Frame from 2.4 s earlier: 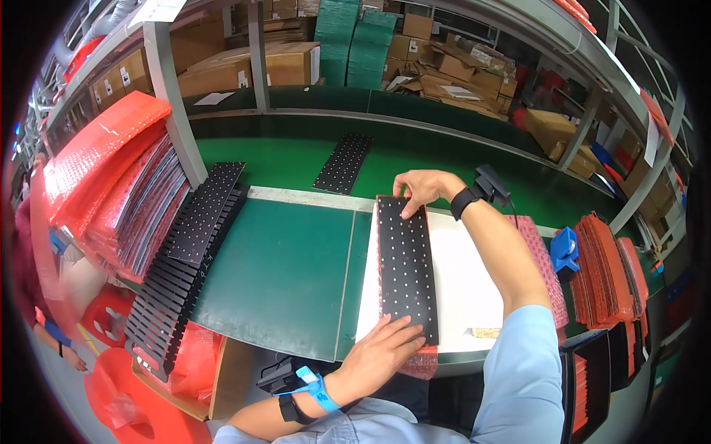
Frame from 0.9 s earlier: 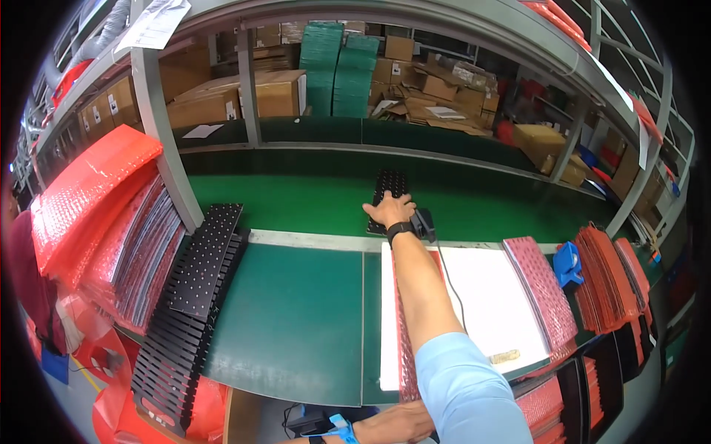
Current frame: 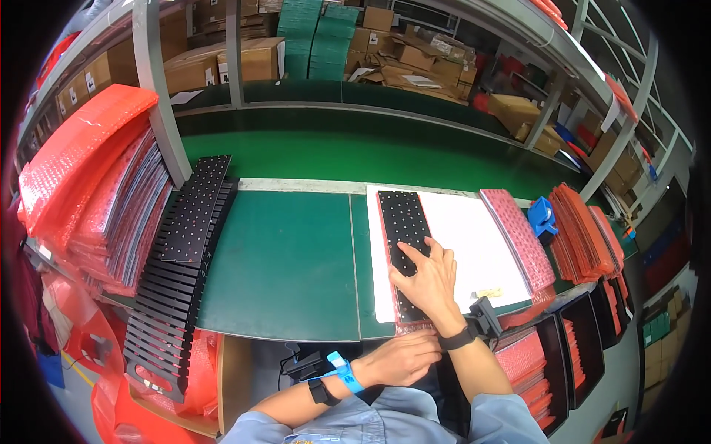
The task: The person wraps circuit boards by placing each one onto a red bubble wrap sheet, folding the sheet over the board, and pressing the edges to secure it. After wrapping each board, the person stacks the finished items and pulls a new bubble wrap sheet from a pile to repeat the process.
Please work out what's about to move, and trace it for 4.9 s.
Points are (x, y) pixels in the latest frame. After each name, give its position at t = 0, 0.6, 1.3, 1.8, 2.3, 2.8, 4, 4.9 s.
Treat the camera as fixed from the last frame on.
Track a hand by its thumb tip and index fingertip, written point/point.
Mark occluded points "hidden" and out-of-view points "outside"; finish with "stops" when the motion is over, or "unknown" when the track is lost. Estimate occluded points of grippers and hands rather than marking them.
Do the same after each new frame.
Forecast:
red bubble-wrapped bundle of boards: (404, 260) (405, 256) (432, 213) (416, 166) (419, 165) (412, 245) (404, 251) (404, 251)
long red bubble wrap strip: (414, 329) (432, 330) (406, 251) (425, 277) (418, 319) (415, 337) (425, 327) (425, 327)
left hand: (425, 361)/(438, 355) (418, 335)/(431, 315) (422, 296)/(411, 269) (447, 337)/(448, 328) (454, 389)/(468, 376) (440, 391)/(446, 384) (396, 382)/(402, 368) (298, 306)/(305, 300)
right hand: (392, 271)/(404, 245) (393, 208)/(389, 195) (457, 210)/(459, 198) (442, 149)/(447, 130) (446, 147)/(451, 130) (428, 282)/(422, 278) (320, 230)/(316, 194) (266, 142)/(271, 132)

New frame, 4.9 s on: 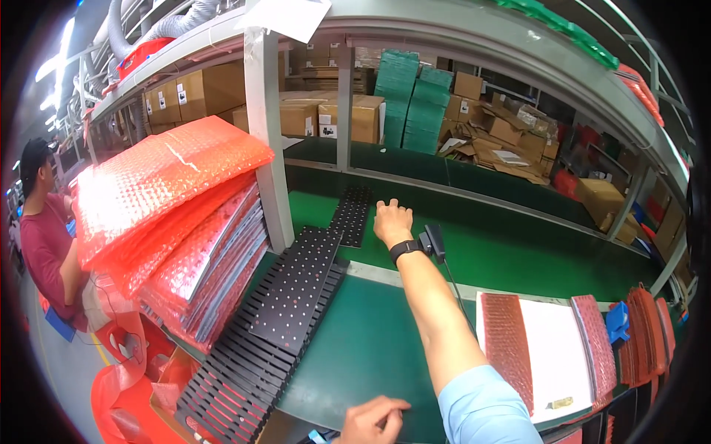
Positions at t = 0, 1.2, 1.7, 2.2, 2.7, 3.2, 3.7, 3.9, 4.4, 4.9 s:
black perforated circuit board: (351, 216) (518, 366) (516, 368) (532, 365) (528, 359) hidden hidden hidden hidden hidden
red bubble-wrapped bundle of boards: (508, 349) (508, 349) (508, 349) (508, 349) (504, 354) (547, 298) (503, 356) (501, 358) stops
long red bubble wrap strip: (498, 430) (498, 430) (498, 430) (498, 430) (498, 430) (500, 378) (488, 424) (491, 429) (473, 429) (460, 423)
left hand: (397, 410)/(407, 405) outside outside/(494, 438) (502, 424)/(514, 412) (489, 424)/(502, 412) (513, 414)/(516, 399) outside/(519, 439) outside (450, 432)/(456, 427) (424, 433)/(422, 420)
right hand: (375, 219)/(381, 208) (493, 367)/(506, 342) (485, 369)/(497, 344) (506, 288)/(507, 268) (503, 297)/(498, 279) (580, 285)/(588, 271) (498, 404)/(497, 385) (486, 415)/(494, 383) (480, 430)/(490, 385) (479, 426)/(491, 383)

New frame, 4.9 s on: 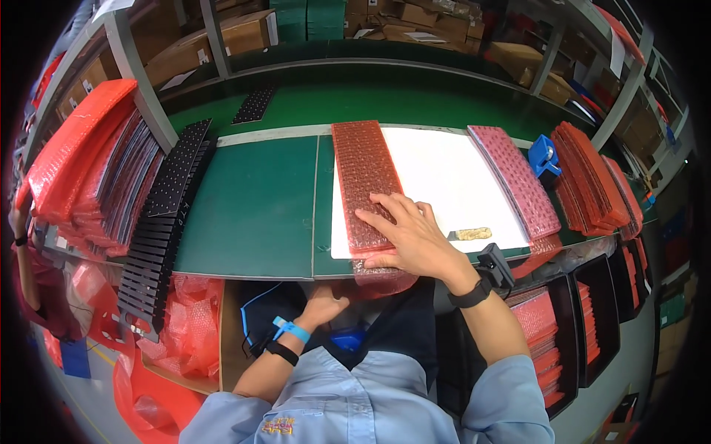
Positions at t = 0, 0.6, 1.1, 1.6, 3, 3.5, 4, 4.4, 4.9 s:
black perforated circuit board: (254, 105) (254, 105) (254, 105) (254, 105) (332, 166) (337, 158) (366, 171) (368, 150) hidden
red bubble-wrapped bundle of boards: (369, 186) (369, 186) (369, 186) (369, 186) (369, 186) (369, 186) (371, 183) (370, 160) (364, 162)
long red bubble wrap strip: (383, 281) (381, 295) (393, 296) (414, 292) (397, 266) (397, 266) (397, 266) (397, 266) (372, 233)
left hand: (346, 295)/(343, 283) (361, 318)/(356, 311) (406, 340)/(410, 330) (397, 316)/(391, 312) (367, 304)/(358, 286) (396, 261)/(404, 243) (374, 262)/(390, 245) (379, 265)/(394, 247) (407, 263)/(408, 245)
right hand: (369, 267)/(364, 211) (364, 270)/(357, 214) (371, 257)/(363, 217) (349, 94)/(355, 77) (355, 200)/(366, 173) (371, 124)/(375, 101) (360, 143)/(354, 124) (370, 116)/(356, 88) (382, 196)/(371, 181)

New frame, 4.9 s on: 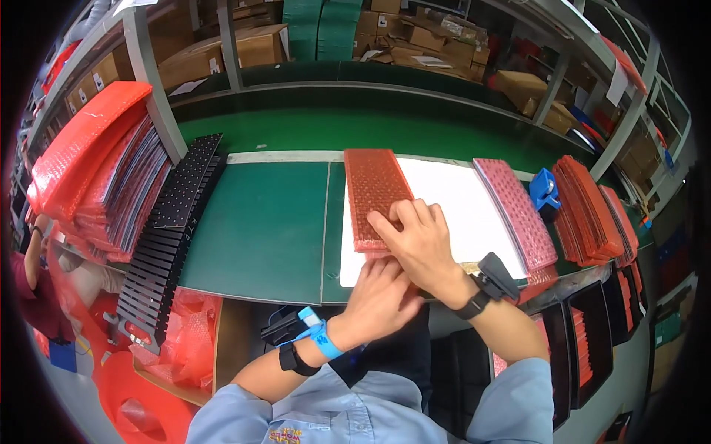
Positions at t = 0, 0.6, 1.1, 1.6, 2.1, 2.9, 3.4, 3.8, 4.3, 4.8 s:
red bubble-wrapped bundle of boards: (380, 200) (373, 196) (384, 190) (384, 190) (384, 190) (384, 190) (384, 190) (384, 190) (388, 178) (395, 174)
long red bubble wrap strip: (380, 264) (379, 315) (377, 298) (385, 287) (385, 287) (386, 288) (395, 300) (384, 330) (360, 344) (360, 344)
small blade with tan taped handle: (470, 268) (470, 268) (470, 268) (464, 257) (409, 283) (417, 234) (449, 245) (474, 253) stops
left hand: (410, 293)/(412, 276) (393, 364)/(393, 359) (363, 355)/(361, 350) (368, 258)/(384, 236) (377, 258)/(385, 239) (392, 292)/(391, 264) (387, 307)/(397, 291) (377, 352)/(388, 344) (376, 214)/(368, 203) (375, 216)/(359, 215)
right hand: (391, 229)/(381, 214) (365, 258)/(366, 214) (441, 244)/(443, 214) (463, 269)/(465, 262) (406, 314)/(407, 304) (415, 241)/(411, 230) (420, 276)/(404, 267) (431, 267)/(426, 256) (399, 209)/(403, 209) (561, 197)/(557, 204)

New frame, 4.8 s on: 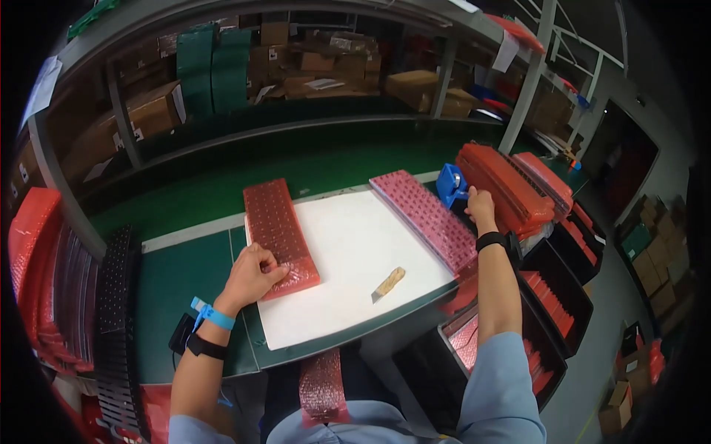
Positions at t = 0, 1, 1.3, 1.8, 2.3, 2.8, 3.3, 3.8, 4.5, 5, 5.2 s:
red bubble-wrapped bundle of boards: (279, 236) (275, 236) (267, 235) (266, 235) (274, 235) (265, 211) (256, 225) (251, 231) (500, 122) (504, 172) (500, 183)
left hand: (286, 270)/(270, 273) (282, 272)/(267, 275) (288, 273)/(276, 274) (288, 275)/(276, 276) (286, 267)/(273, 264) (240, 233)/(244, 232) (284, 262)/(280, 244) (282, 267)/(274, 253) (254, 261)/(266, 248) (262, 278)/(274, 267) (290, 320)/(289, 305)
right hand: (474, 184)/(472, 191) (418, 220)/(423, 219) (301, 279)/(304, 268) (299, 261)/(294, 235) (281, 221)/(301, 231) (295, 206)/(283, 223) (296, 213)/(280, 233) (291, 219)/(274, 242) (496, 133)/(504, 124) (506, 172)/(508, 164) (501, 175)/(510, 162)

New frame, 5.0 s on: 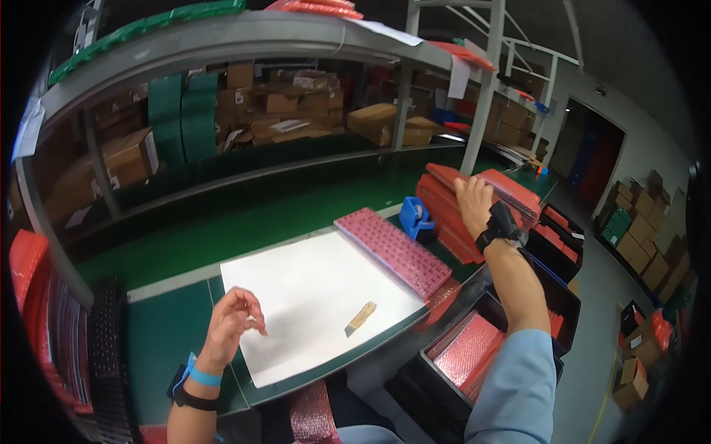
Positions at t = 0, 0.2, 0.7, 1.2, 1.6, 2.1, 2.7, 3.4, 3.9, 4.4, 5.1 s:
red bubble-wrapped bundle of boards: (461, 194) (468, 223) stops
long red bubble wrap strip: (313, 413) (313, 413) (313, 413) (324, 390) (358, 292) (298, 385) (271, 420) (336, 371) (327, 339) (361, 367) (411, 363)
left hand: (244, 315)/(254, 304) (272, 350)/(270, 337) (280, 420)/(283, 401) (303, 422)/(301, 393) (346, 407)/(329, 372) (253, 394)/(273, 369) (234, 382)/(255, 359) (373, 430)/(348, 387) (393, 382)/(401, 349) (325, 383)/(350, 364) (348, 393)/(346, 374)
right hand: (467, 193)/(467, 185) (462, 197)/(470, 183) (366, 413)/(345, 407) (343, 382)/(340, 376) (419, 271)/(397, 293) (375, 322)/(359, 282) (373, 439)/(347, 428) (442, 425)/(412, 394) (334, 395)/(321, 360) (466, 362)/(455, 339) (379, 361)/(404, 314)

